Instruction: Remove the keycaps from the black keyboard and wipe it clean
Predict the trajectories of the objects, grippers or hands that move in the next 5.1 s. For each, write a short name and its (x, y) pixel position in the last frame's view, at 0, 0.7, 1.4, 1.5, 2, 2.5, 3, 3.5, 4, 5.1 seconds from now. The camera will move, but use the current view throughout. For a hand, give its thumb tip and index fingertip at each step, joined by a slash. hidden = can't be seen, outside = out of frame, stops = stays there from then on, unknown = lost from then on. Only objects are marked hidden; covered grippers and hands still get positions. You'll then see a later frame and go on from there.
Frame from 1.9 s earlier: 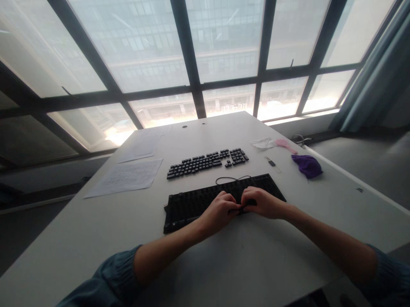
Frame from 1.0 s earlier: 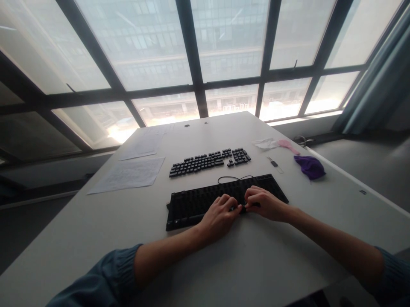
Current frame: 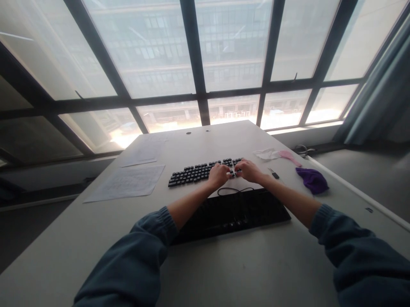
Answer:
small black keycap: (229, 175) (237, 192) (255, 219) (256, 220) (254, 220) (255, 221) hidden hidden hidden hidden
small black keycap: (236, 173) (237, 180) (261, 216) (260, 217) (259, 217) (260, 219) (260, 220) hidden hidden hidden
small black keycap: (232, 171) (232, 171) (232, 171) (232, 171) (232, 171) (232, 171) (232, 171) (232, 170) (232, 170) (257, 210)
small black keycap: hidden hidden (235, 174) (235, 174) (235, 174) (235, 174) (235, 174) (235, 173) (235, 172) (266, 211)
left hand: (232, 176)/(230, 173) (236, 194)/(236, 192) (255, 221)/(255, 219) (255, 222)/(256, 220) (257, 221)/(256, 222) (258, 221)/(255, 225) (259, 222)/(254, 227) (235, 178)/(235, 177) (232, 170)/(232, 171) (258, 212)/(258, 212)
right hand: (237, 174)/(236, 173) (239, 181)/(238, 181) (263, 219)/(260, 217) (262, 220)/(260, 218) (262, 220)/(261, 221) (261, 218)/(264, 224) (261, 218)/(266, 226) (254, 187)/(252, 185) (238, 174)/(237, 176) (266, 214)/(266, 214)

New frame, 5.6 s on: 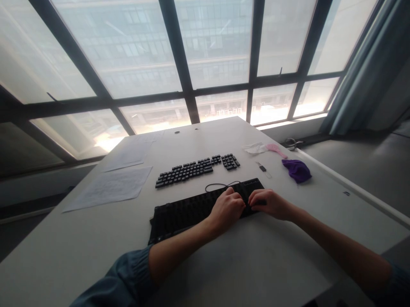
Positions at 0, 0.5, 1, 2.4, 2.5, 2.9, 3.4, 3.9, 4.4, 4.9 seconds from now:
wide black keycap: (229, 169) (229, 169) (229, 169) (230, 168) (231, 168) (235, 172) (260, 202) (259, 203) (260, 205) (261, 206)
small black keycap: (234, 167) (234, 167) (234, 167) (234, 165) (235, 165) (238, 167) (266, 190) stops
left hand: (246, 205)/(244, 210) (246, 206)/(245, 212) (244, 204)/(244, 208) (231, 169)/(230, 171) (230, 169)/(230, 172) (235, 175)/(235, 175) (260, 203)/(260, 202) (260, 204)/(260, 203) (262, 207)/(263, 205) (261, 207)/(260, 209)
right hand: (251, 209)/(252, 210) (252, 210)/(255, 214) (253, 209)/(254, 211) (236, 167)/(236, 169) (236, 167)/(236, 170) (240, 169)/(238, 170) (263, 190)/(263, 189) stops

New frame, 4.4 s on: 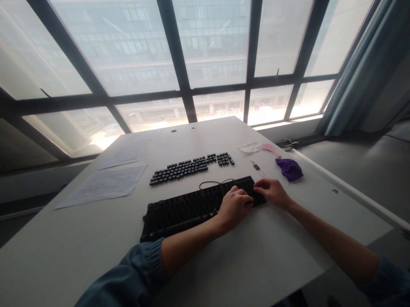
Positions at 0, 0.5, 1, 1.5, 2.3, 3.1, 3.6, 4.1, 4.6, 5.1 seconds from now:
small black keycap: (255, 188) (254, 189) (260, 195) (257, 199) (258, 201) hidden hidden hidden hidden hidden
long black keycap: (232, 162) (232, 162) (232, 162) (232, 162) (232, 162) (232, 162) (232, 160) (259, 189) (260, 196) (259, 196)
right hand: (254, 189)/(255, 187) (254, 189)/(254, 188) (260, 195)/(260, 195) (258, 198)/(259, 200) (258, 200)/(263, 204) (234, 161)/(233, 161) (236, 162)/(233, 161) (262, 192)/(258, 186) (263, 197)/(259, 192) (262, 197)/(259, 192)

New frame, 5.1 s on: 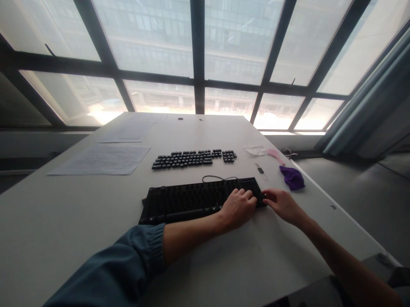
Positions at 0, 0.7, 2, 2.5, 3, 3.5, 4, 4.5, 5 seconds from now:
small black keycap: hidden hidden (230, 161) (229, 160) (237, 169) (251, 193) (253, 195) stops
small black keycap: hidden hidden (233, 160) (233, 160) (241, 166) (260, 192) stops
left hand: (255, 205)/(253, 205) (255, 205)/(253, 205) (226, 159)/(226, 159) (231, 161)/(230, 162) (237, 169)/(237, 169) (253, 193)/(253, 193) (254, 195)/(255, 196) stops
right hand: (264, 200)/(261, 195) (263, 201)/(266, 200) (240, 161)/(238, 161) (234, 162)/(232, 163) (242, 167)/(241, 167) (262, 195)/(262, 196) (261, 196)/(260, 198) stops

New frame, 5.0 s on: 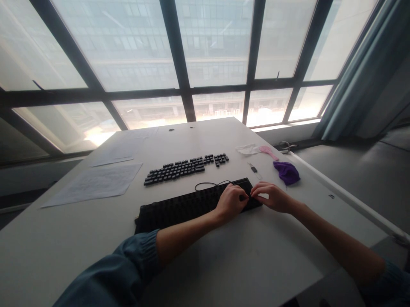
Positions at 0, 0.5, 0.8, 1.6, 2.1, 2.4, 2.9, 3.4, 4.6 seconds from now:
small black keycap: (217, 164) (217, 164) (217, 164) (218, 165) (219, 165) (242, 191) (244, 199) (244, 199) hidden
left hand: (249, 200)/(249, 201) (252, 201)/(250, 204) (252, 202)/(249, 204) (218, 164)/(219, 165) (220, 166)/(222, 169) (242, 191)/(241, 190) (245, 201)/(245, 201) (245, 201)/(245, 203) (165, 173)/(168, 170)
right hand: (255, 197)/(252, 201) (257, 199)/(254, 202) (256, 199)/(255, 202) (258, 190)/(255, 191) (259, 190)/(257, 192) (259, 189)/(257, 193) (258, 189)/(258, 194) (258, 190)/(257, 194) (229, 190)/(227, 190)

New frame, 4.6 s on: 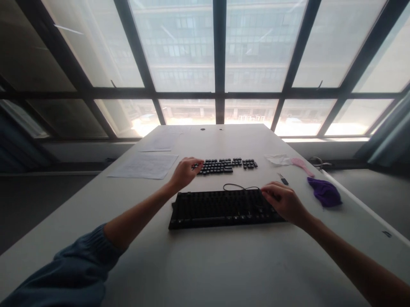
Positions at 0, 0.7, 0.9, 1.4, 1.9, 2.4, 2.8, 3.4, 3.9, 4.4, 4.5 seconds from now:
wide black keycap: hidden (182, 176) (182, 176) (177, 176) (176, 213) (177, 214) (179, 215) (177, 218) stops
small black keycap: hidden (190, 174) (190, 175) (184, 176) (187, 205) (187, 208) (186, 208) (188, 209) (187, 210) (184, 216) (184, 216)
left hand: (204, 166)/(205, 164) (181, 176)/(184, 174) (182, 177)/(185, 176) (178, 178)/(180, 176) (173, 215)/(177, 213) (174, 217)/(179, 215) (175, 218)/(180, 217) (171, 221)/(180, 223) (167, 224)/(179, 224) (167, 217)/(177, 217) (167, 217)/(177, 217)
right hand: (264, 193)/(261, 193) (189, 174)/(190, 174) (188, 175)/(189, 176) (185, 177)/(184, 178) (189, 205)/(188, 205) (189, 208)/(187, 208) (188, 208)/(187, 208) (188, 209)/(188, 210) (188, 211)/(187, 211) (187, 217)/(185, 219) (187, 217)/(185, 220)

